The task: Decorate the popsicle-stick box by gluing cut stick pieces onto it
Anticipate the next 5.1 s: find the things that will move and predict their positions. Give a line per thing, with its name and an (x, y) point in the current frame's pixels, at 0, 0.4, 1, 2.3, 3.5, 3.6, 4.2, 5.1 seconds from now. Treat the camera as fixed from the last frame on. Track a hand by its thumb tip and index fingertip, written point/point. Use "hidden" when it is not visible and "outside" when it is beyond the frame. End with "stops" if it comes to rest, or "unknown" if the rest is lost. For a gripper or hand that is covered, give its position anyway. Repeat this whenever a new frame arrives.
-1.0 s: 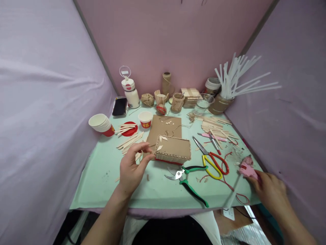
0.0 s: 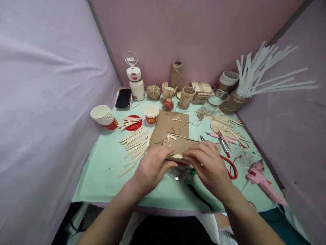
small diamond-cut stick piece: (178, 156) (172, 152) (171, 152) (169, 153) (171, 153) (170, 153) (169, 153) (172, 153)
left hand: (174, 163)/(176, 149) (159, 158)/(162, 150) (163, 162)/(167, 152) (166, 165)/(169, 151) (165, 164)/(168, 152) (164, 164)/(168, 152) (165, 163)/(170, 153) (160, 144)/(162, 146)
right hand: (186, 154)/(183, 157) (179, 151)/(177, 153) (177, 151)/(175, 152) (174, 159)/(170, 152) (177, 157)/(175, 152) (177, 156)/(173, 152) (176, 158)/(171, 154) (234, 164)/(230, 157)

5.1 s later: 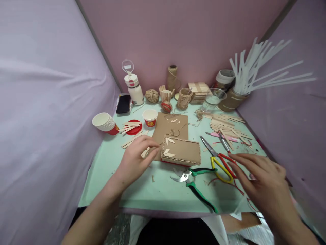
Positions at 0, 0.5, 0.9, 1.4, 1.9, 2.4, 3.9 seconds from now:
pink hot glue gun: (262, 176) (269, 179) (266, 177) (286, 180) (260, 175) (211, 165) (192, 156)
left hand: (157, 147)/(159, 148) (167, 146)/(164, 150) (169, 147)/(166, 152) (166, 146)/(166, 150) (165, 147)/(166, 152) (164, 150)/(166, 152) (161, 147)/(159, 147)
right hand: (232, 163)/(228, 156) (278, 188)/(274, 186) (266, 184)/(268, 176) (282, 181)/(276, 179) (255, 180)/(235, 175) (214, 174)/(202, 176) (197, 161)/(199, 177)

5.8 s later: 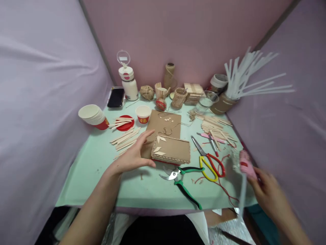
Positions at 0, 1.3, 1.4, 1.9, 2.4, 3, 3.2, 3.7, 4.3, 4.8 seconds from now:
left hand: (157, 164)/(155, 131) (164, 164)/(159, 134) (164, 164)/(159, 134) (164, 164)/(160, 136) (164, 163)/(160, 136) (164, 162)/(161, 137) (164, 162)/(161, 137) (164, 163)/(162, 138) (164, 164)/(161, 136) (159, 161)/(157, 145)

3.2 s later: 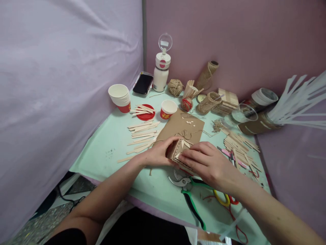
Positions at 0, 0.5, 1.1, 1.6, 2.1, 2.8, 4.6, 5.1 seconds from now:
popsicle-stick and cardboard box: (186, 153) (187, 152) (190, 153) (196, 158) (195, 158) (195, 158) (210, 217) (203, 214)
small diamond-cut stick piece: hidden hidden hidden (184, 159) (183, 158) (182, 159) outside (187, 237)
left hand: (182, 166)/(183, 139) (181, 168)/(183, 140) (182, 169)/(184, 138) (177, 164)/(183, 148) (170, 158)/(182, 157) (172, 161)/(184, 158) unknown
right hand: (188, 165)/(178, 158) (191, 165)/(180, 157) (191, 170)/(184, 160) (209, 174)/(226, 155) (199, 175)/(221, 151) (200, 174)/(216, 150) (227, 232)/(242, 190) (217, 229)/(229, 187)

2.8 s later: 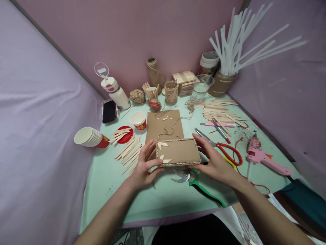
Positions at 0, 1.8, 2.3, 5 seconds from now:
popsicle-stick and cardboard box: (178, 152) (208, 202) (198, 205) (163, 142)
small diamond-cut stick piece: (166, 161) (204, 240) (189, 238) (161, 152)
red and yellow scissors: (223, 150) (223, 150) (223, 150) (246, 156)
right hand: (189, 165)/(191, 134) (230, 206)/(219, 160) (221, 208)/(208, 165) (236, 153)/(241, 165)

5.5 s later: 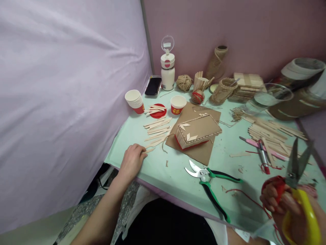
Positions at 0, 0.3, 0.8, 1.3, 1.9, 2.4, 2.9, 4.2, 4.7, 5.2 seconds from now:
red and yellow scissors: (290, 174) (283, 167) (275, 157) (254, 142) (253, 145) stops
green and black pruning shears: (206, 177) (206, 177) (206, 177) (206, 177) (206, 176) (203, 187) (198, 185) stops
popsicle stick with cut tip: (148, 150) (149, 153) (187, 169) (182, 166) (178, 166) (178, 163) (183, 166) (187, 168) stops
left hand: (146, 153)/(147, 153) (148, 152)/(147, 155) (186, 171)/(182, 175) (187, 169)/(182, 168) (182, 169)/(178, 168) (181, 167)/(179, 167) (186, 171)/(182, 172) (193, 173)/(188, 174) (189, 168)/(185, 173) (188, 166)/(188, 177)

